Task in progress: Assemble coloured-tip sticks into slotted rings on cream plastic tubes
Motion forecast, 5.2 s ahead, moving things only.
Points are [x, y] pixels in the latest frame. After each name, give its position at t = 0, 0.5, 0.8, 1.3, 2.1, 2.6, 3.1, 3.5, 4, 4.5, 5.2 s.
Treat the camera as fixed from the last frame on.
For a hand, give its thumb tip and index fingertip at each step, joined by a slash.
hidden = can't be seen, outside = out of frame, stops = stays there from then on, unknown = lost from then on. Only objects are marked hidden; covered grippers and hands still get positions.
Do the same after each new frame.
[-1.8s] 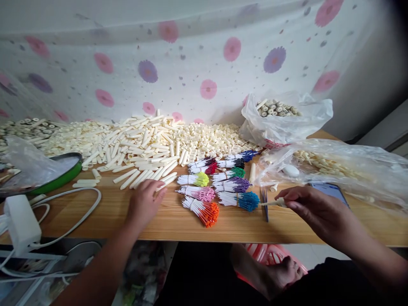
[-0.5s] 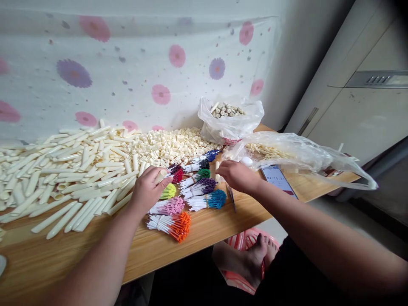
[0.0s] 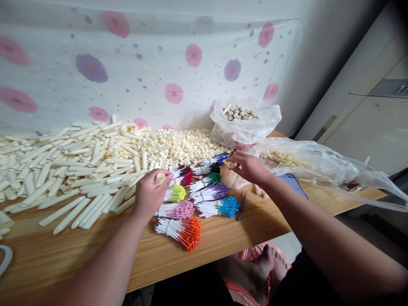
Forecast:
cream plastic tube: [160, 178] [151, 171] [157, 173] [168, 181] [168, 189] [162, 189] [164, 190] [164, 191] [165, 192] [165, 189] [167, 189]
cream slotted ring barrel: [231, 164] [160, 166] [166, 167] [180, 174] [178, 185] [177, 189] [181, 188] [183, 183] [184, 181] stops
black-tipped stick: hidden hidden hidden [176, 192] [185, 185] [200, 177] [192, 182] [190, 181] hidden hidden hidden
left hand: [171, 174]/[171, 177] [164, 169]/[162, 165] [165, 172]/[163, 170] [182, 184]/[179, 183] [189, 192]/[185, 196] [178, 190]/[186, 180] [182, 192]/[189, 178] [182, 184]/[184, 174] [181, 182]/[183, 173] [183, 183]/[183, 176] [179, 180]/[178, 173]
right hand: [231, 167]/[226, 163] [183, 161]/[179, 157] [191, 168]/[187, 166] [186, 179]/[183, 185] [189, 191]/[188, 194] [215, 183]/[208, 189] [197, 186]/[191, 186] [196, 180]/[195, 182] [192, 178]/[191, 181] [196, 176]/[193, 180] [191, 175]/[191, 178]

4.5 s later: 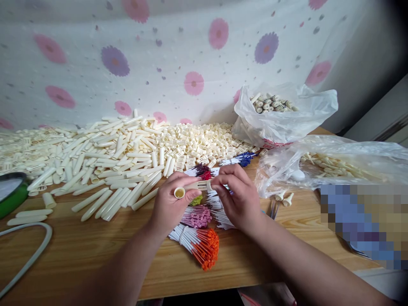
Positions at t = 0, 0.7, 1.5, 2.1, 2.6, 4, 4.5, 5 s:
cream plastic tube: [179, 193] [182, 194] [178, 176] [182, 176] [188, 189] [183, 195] [182, 196] [177, 191]
cream slotted ring barrel: [201, 185] [200, 182] [189, 170] [191, 171] [201, 181] [198, 197] [198, 199] [201, 189]
red-tipped stick: hidden hidden hidden hidden hidden [234, 208] [224, 205] [209, 189]
left hand: [199, 188]/[200, 180] [195, 184]/[194, 176] [193, 177]/[193, 175] [194, 178]/[193, 178] [204, 196]/[200, 191] [204, 201]/[207, 194] [205, 201]/[207, 196] [197, 196]/[206, 177]
right hand: [215, 183]/[212, 187] [210, 181]/[209, 185] [205, 176]/[203, 179] [208, 174]/[207, 177] [204, 193]/[201, 199] [248, 213]/[239, 218] [241, 216]/[233, 219] [222, 191]/[212, 193]

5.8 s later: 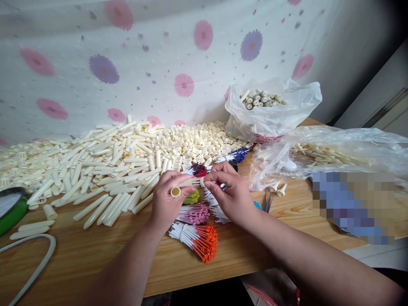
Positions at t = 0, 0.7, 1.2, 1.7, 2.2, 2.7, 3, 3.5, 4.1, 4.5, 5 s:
cream plastic tube: [175, 192] [163, 183] [159, 181] [160, 182] [179, 187] [174, 188] [173, 189] [170, 192] stops
cream slotted ring barrel: [195, 182] [168, 168] [162, 166] [164, 168] [193, 181] [186, 180] [183, 181] [186, 187] [192, 192] [192, 188] [193, 184]
yellow-tipped stick: hidden hidden hidden hidden [193, 194] [194, 188] [196, 184] [222, 191] [207, 193] [198, 189] hidden
left hand: [194, 184]/[194, 176] [169, 167]/[174, 168] [161, 164]/[168, 166] [166, 166]/[171, 168] [199, 192]/[195, 188] [196, 189]/[193, 187] [194, 189]/[192, 188] [188, 191]/[193, 178] [193, 195]/[199, 182] [188, 191]/[199, 177] [193, 186]/[195, 176]
right hand: [206, 182]/[204, 187] [187, 190]/[188, 192] [175, 187]/[177, 188] [186, 185]/[186, 186] [204, 182]/[204, 187] [203, 181]/[198, 184] [200, 185]/[198, 188] [240, 198]/[232, 202] [217, 201]/[206, 205] [208, 188]/[202, 193] [205, 184]/[203, 190]

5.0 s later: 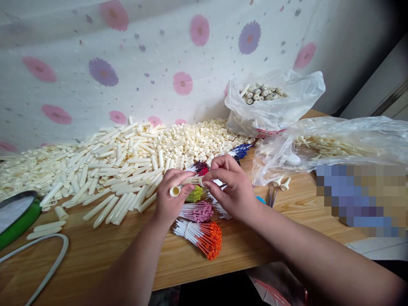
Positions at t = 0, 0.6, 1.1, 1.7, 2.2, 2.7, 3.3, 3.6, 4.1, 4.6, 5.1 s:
cream plastic tube: [175, 190] [170, 188] [173, 183] [175, 181] [179, 188] [175, 187] [176, 192] [178, 193] [177, 192] [178, 193] [171, 188]
cream slotted ring barrel: [195, 181] [182, 174] [181, 173] [191, 171] [193, 181] [183, 179] [189, 190] [190, 193] [191, 193] [192, 194] [194, 181]
pink-tipped stick: hidden hidden hidden [204, 187] [201, 185] [197, 188] [223, 199] [215, 199] [207, 197] [206, 197] [199, 181]
left hand: [195, 183]/[197, 174] [176, 175]/[188, 175] [181, 173]/[186, 180] [191, 178]/[193, 176] [201, 190]/[195, 190] [198, 189]/[197, 192] [199, 190]/[200, 187] [200, 192]/[201, 190] [199, 190]/[199, 190] [199, 189]/[200, 191] [192, 186]/[199, 174]
right hand: [207, 180]/[205, 186] [204, 203]/[205, 207] [191, 208]/[196, 212] [216, 184]/[219, 188] [210, 184]/[207, 183] [203, 180]/[199, 180] [242, 210]/[230, 219] [232, 208]/[220, 217] [224, 206]/[211, 209] [219, 207]/[210, 208] [209, 182]/[205, 185]

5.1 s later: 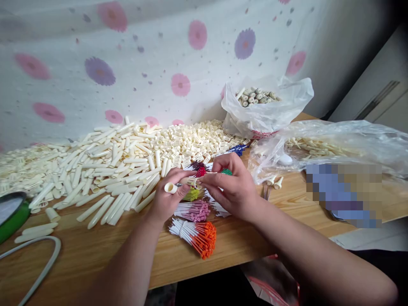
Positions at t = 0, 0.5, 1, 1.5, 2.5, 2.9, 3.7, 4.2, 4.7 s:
cream plastic tube: [170, 188] [175, 193] [169, 183] [187, 195] [182, 192] [178, 186] [177, 190] [182, 195] [178, 193]
cream slotted ring barrel: [193, 182] [194, 178] [182, 172] [205, 185] [199, 183] [191, 176] [188, 187] [197, 197] [199, 189]
orange-tipped stick: hidden hidden hidden hidden [203, 224] [199, 183] [243, 176] [218, 197] [208, 190]
left hand: [191, 186]/[197, 175] [193, 182]/[193, 174] [181, 174]/[188, 176] [204, 190]/[207, 198] [201, 197]/[207, 187] [199, 191]/[194, 190] [197, 190]/[198, 185] [202, 198]/[205, 192] [199, 192]/[204, 177]
right hand: [208, 182]/[203, 185] [206, 179]/[203, 183] [202, 217]/[204, 221] [204, 232]/[203, 222] [225, 208]/[225, 215] [200, 187]/[198, 183] [250, 181]/[246, 180] [229, 202]/[220, 205] [215, 190]/[212, 191]

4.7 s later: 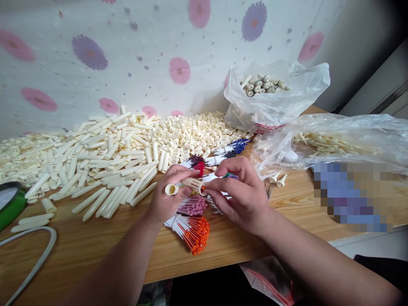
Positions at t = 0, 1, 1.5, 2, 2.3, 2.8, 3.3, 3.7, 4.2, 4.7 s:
cream plastic tube: [171, 190] [174, 188] [188, 201] [212, 224] [212, 226] [202, 212] [200, 186] [214, 192] [209, 194] [203, 195]
cream slotted ring barrel: [194, 185] [193, 178] [218, 201] [235, 232] [234, 234] [229, 220] [226, 182] [232, 185] [225, 186] [231, 202]
orange-tipped stick: [203, 188] [199, 177] hidden hidden hidden hidden hidden hidden hidden hidden
blue-tipped stick: hidden hidden hidden hidden hidden [261, 190] [254, 198] [235, 200] [235, 207] hidden
left hand: [194, 189]/[200, 172] [194, 179]/[193, 171] [215, 207]/[216, 200] [229, 232]/[232, 229] [231, 236]/[229, 228] [226, 222]/[226, 216] [226, 190]/[224, 190] [232, 196]/[238, 201] [222, 199]/[234, 203] [225, 201]/[235, 192]
right hand: [211, 187]/[208, 189] [210, 174]/[204, 177] [256, 203]/[253, 207] [245, 200]/[248, 204] [243, 198]/[244, 202] [271, 183]/[272, 193] [273, 182]/[272, 191] [256, 186]/[248, 183] [249, 189]/[241, 185] unknown

